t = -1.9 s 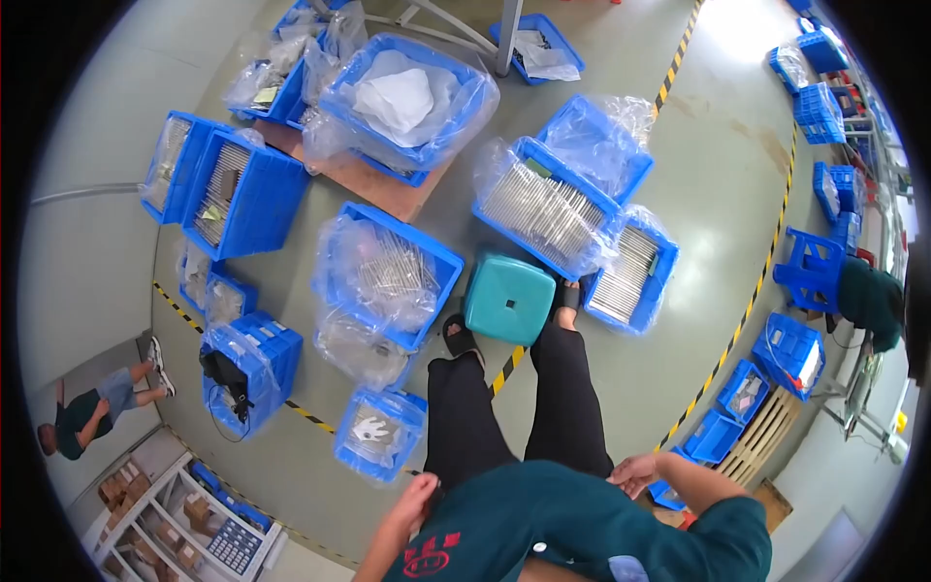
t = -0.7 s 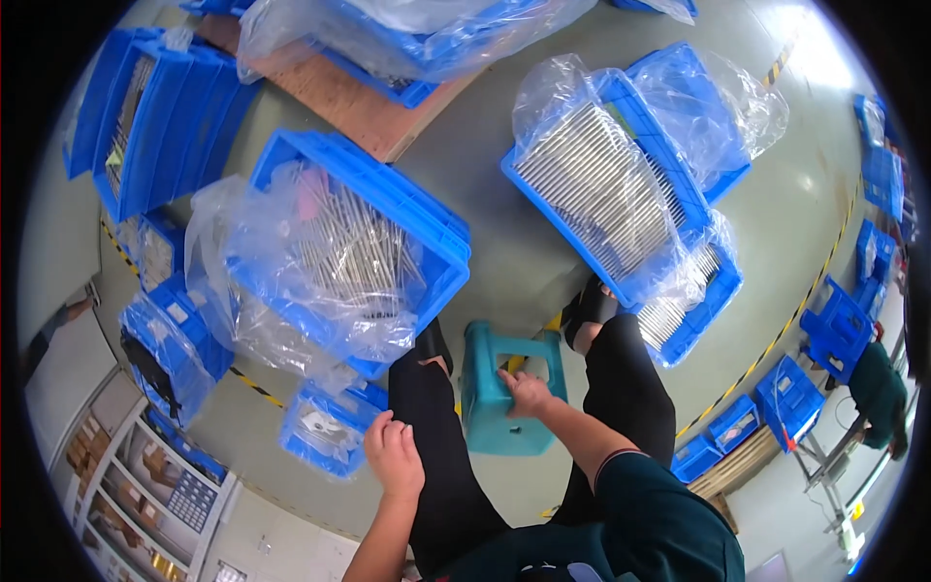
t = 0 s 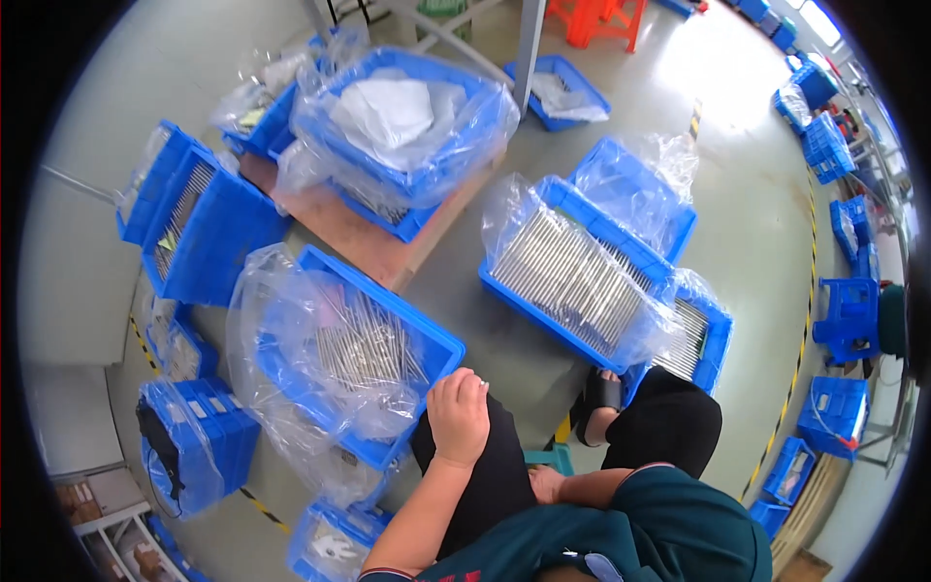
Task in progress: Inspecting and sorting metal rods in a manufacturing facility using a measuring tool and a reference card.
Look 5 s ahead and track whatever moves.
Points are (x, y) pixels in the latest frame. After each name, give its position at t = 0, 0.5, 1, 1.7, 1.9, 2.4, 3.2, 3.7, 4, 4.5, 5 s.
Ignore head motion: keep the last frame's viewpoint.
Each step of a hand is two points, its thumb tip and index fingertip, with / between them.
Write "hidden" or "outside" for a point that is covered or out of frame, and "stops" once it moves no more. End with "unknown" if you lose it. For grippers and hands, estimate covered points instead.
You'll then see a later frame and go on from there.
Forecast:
clear plastic crate liner: (575, 274) (575, 274) (575, 274) (575, 274) (575, 274) (575, 274) (575, 274) (563, 278) (574, 293) (566, 298) (560, 293)
left hand: (484, 386)/(477, 382) (496, 420)/(491, 419) (562, 399)/(556, 397) (631, 313)/(622, 306) (615, 287)/(606, 279) (585, 256)/(575, 252) (587, 279)/(581, 273) (576, 326)/(572, 322) (566, 316)/(562, 313) (464, 283)/(463, 283) (458, 280)/(450, 277)
right hand: (525, 500)/(518, 483) (516, 469)/(512, 458) (630, 404)/(631, 385) (624, 202)/(626, 204) (599, 186)/(608, 187) (582, 188)/(586, 192) (565, 188)/(566, 179) (547, 320)/(543, 287) (506, 367)/(498, 340) (594, 428)/(595, 403) (581, 397)/(583, 385)

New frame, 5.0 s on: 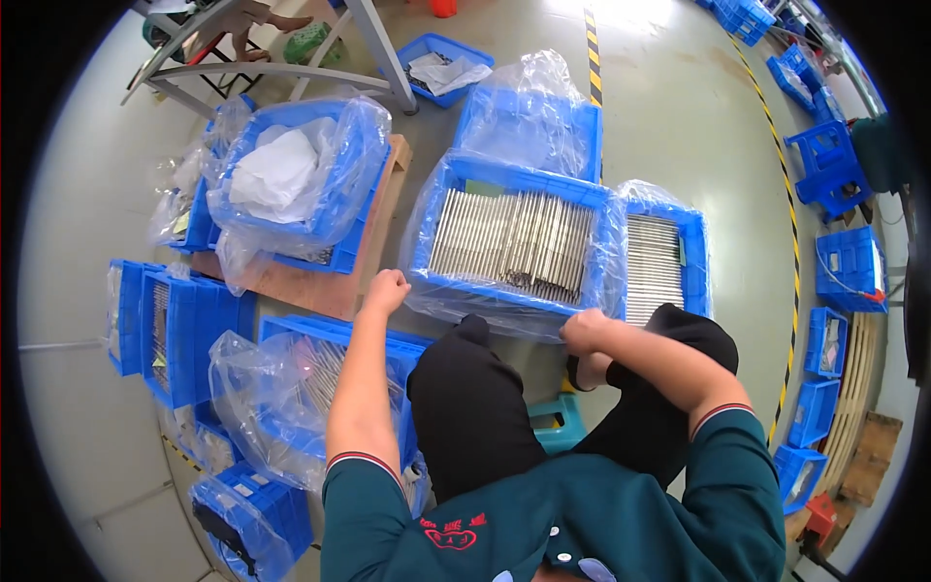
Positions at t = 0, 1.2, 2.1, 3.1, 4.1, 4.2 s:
clear plastic crate liner: (509, 259) (516, 247) (506, 240) stops
left hand: (408, 286)/(401, 286) (390, 238)/(405, 247) (418, 248)/(416, 256) stops
right hand: (570, 352)/(569, 338) (589, 192)/(589, 178) (512, 222)/(518, 212) (497, 208)/(509, 201) (535, 215)/(536, 215) (534, 216)/(535, 216)

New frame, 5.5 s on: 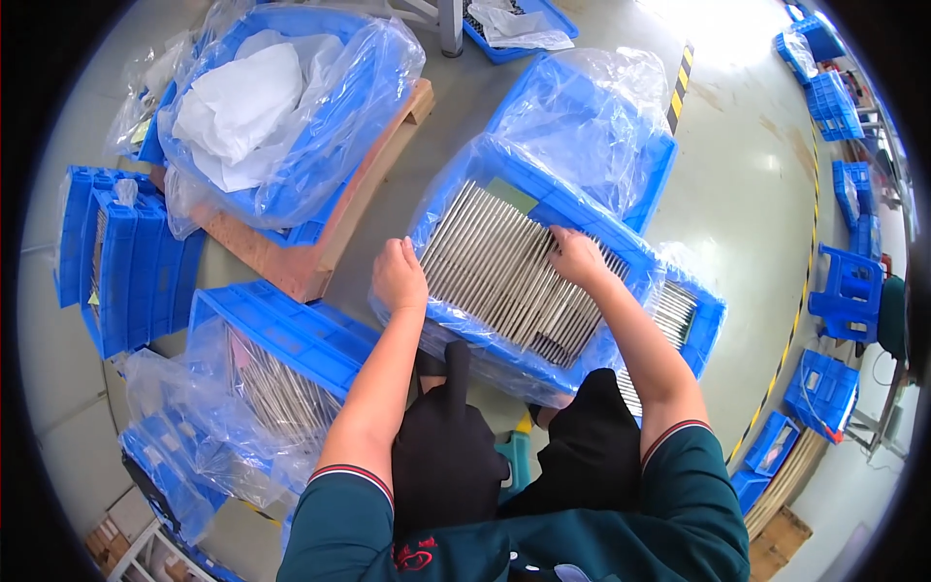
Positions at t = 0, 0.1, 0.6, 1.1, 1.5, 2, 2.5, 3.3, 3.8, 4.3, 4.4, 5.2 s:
right hand: (555, 248)/(554, 225) (562, 241)/(559, 225) (557, 245)/(559, 247) (568, 239)/(574, 244) (558, 232)/(570, 240) (542, 235)/(568, 252) (559, 235)/(582, 257) (564, 239)/(580, 253) (574, 250)/(592, 265) (571, 244)/(586, 261) (570, 249)/(584, 264) (584, 248)/(601, 266)

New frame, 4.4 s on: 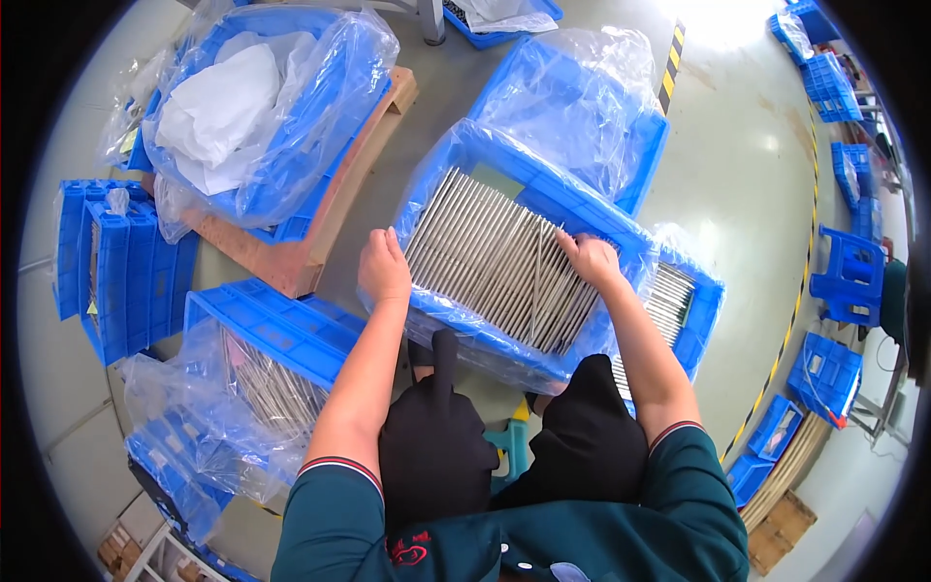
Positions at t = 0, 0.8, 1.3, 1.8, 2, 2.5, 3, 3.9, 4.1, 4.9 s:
left hand: (391, 230)/(387, 238) (393, 230)/(388, 239) (395, 230)/(390, 239) (396, 228)/(391, 238) (392, 232)/(387, 241) (391, 227)/(385, 234) (372, 222)/(375, 217) (572, 334)/(591, 340) (604, 346)/(610, 349) (606, 390)/(597, 373)
right hand: (561, 233)/(577, 248) (576, 231)/(594, 248) (574, 235)/(596, 252) (547, 209)/(563, 225) (543, 212)/(558, 223) (555, 255)/(559, 230) (548, 313)/(546, 306) (638, 369)/(639, 362) (636, 366)/(642, 350) (704, 475)/(708, 462)

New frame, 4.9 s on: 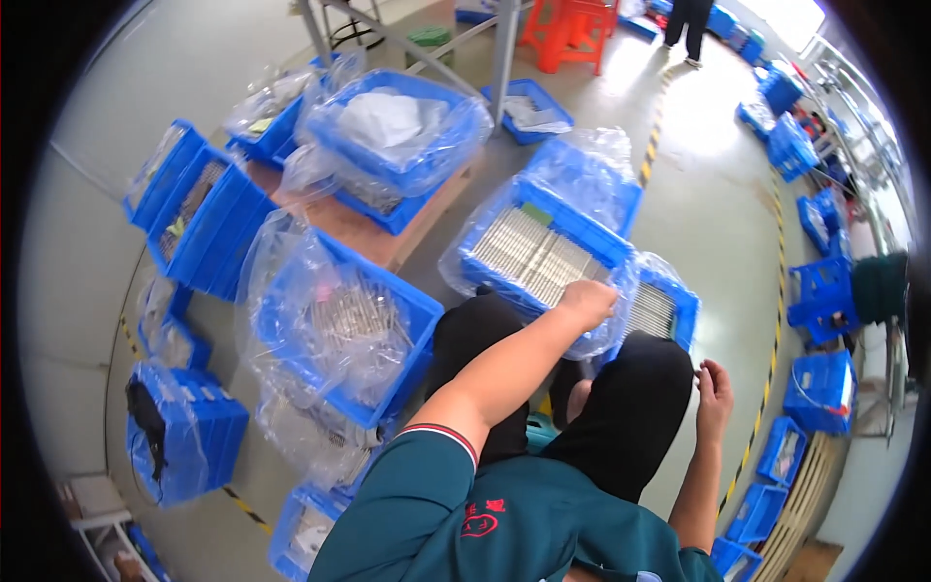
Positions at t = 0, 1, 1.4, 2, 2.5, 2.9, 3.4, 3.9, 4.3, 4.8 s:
left hand: (611, 312)/(603, 304) (536, 304)/(538, 290) (487, 378)/(490, 356) (689, 317)/(685, 303) (686, 316)/(669, 305) (730, 265)/(715, 264) (771, 182)/(763, 185) (731, 121)/(726, 123) (717, 70)/(715, 71) (725, 50)/(720, 52)
right hand: (703, 371)/(703, 363) (621, 388)/(623, 385) (545, 476)/(545, 466) (656, 547)/(648, 541) (766, 467)/(756, 466) (798, 381)/(791, 381) (828, 337)/(824, 337) (818, 162)/(815, 165) (799, 155)/(798, 159) (781, 127)/(782, 131)

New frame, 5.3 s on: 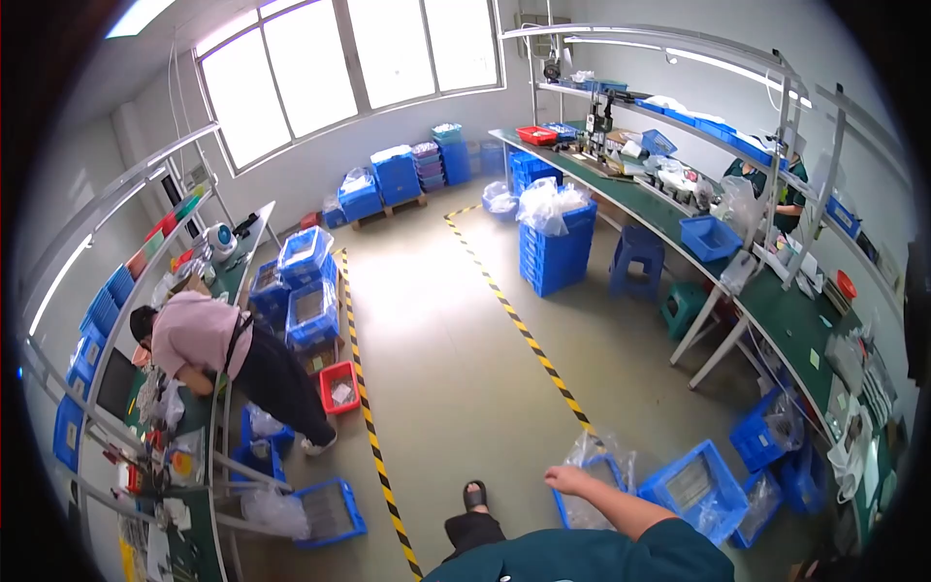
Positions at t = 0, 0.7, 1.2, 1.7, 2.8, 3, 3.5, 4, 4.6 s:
white work gloves: hidden hidden hidden hidden (567, 88) (567, 88) (575, 92) (556, 86) (524, 131)
left hand: (377, 553)/(378, 555) (410, 346)/(409, 350) (369, 347)/(371, 351) (410, 235)/(410, 239) (500, 146)/(498, 144) (514, 143)/(513, 141) (517, 147)/(515, 145) (514, 146)/(513, 144) (524, 129)/(527, 130)
right hand: (548, 484)/(549, 479) (561, 421)/(566, 426) (509, 273)/(512, 276) (511, 263)/(513, 269) (548, 100)/(548, 99) (557, 91)/(557, 89) (578, 90)/(581, 90) (563, 81)/(565, 81) (523, 131)/(526, 135)

